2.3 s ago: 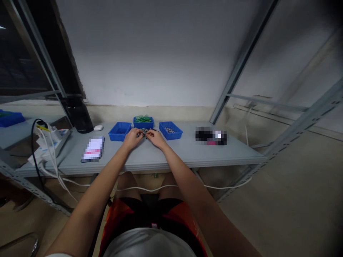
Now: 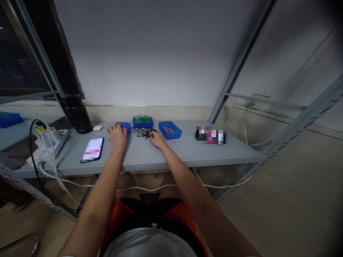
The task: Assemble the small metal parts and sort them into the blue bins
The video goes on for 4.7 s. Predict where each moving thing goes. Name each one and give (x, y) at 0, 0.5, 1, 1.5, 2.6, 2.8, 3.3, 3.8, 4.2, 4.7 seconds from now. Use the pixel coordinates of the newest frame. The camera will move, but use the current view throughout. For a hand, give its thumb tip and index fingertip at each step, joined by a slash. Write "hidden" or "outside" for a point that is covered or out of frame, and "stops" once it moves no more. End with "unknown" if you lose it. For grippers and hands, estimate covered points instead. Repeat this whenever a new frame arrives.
left hand: (123, 128)/(122, 127) (142, 138)/(144, 137) (143, 138)/(144, 137) (142, 138)/(143, 136) (141, 138)/(141, 138) (140, 138)/(140, 139) (141, 135)/(142, 137) (142, 135)/(143, 136) (145, 137)/(145, 136) (145, 138)/(145, 138)

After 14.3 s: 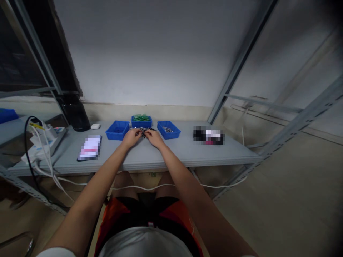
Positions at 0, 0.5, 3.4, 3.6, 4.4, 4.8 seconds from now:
right hand: (145, 133)/(143, 134) (144, 135)/(142, 137) (138, 128)/(137, 127) (143, 133)/(142, 133) (146, 133)/(145, 134) (145, 135)/(144, 136)

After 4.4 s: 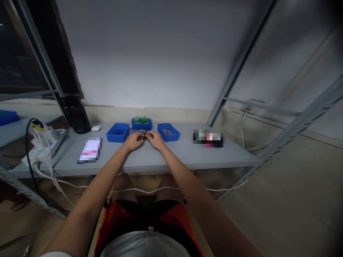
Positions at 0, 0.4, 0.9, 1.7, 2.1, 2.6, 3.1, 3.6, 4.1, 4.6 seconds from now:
left hand: (142, 140)/(143, 140) (142, 135)/(143, 136) (143, 136)/(143, 137) (124, 128)/(122, 128) (136, 132)/(137, 131) (139, 139)/(140, 137) (138, 138)/(138, 140) (143, 137)/(145, 137) stops

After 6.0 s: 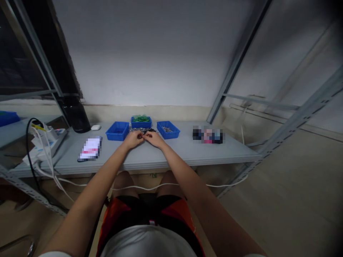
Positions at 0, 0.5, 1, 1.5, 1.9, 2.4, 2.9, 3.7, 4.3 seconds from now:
right hand: (143, 136)/(143, 139) (144, 136)/(144, 139) (145, 135)/(144, 134) (145, 135)/(143, 137) (146, 133)/(145, 131) (144, 135)/(143, 136) stops

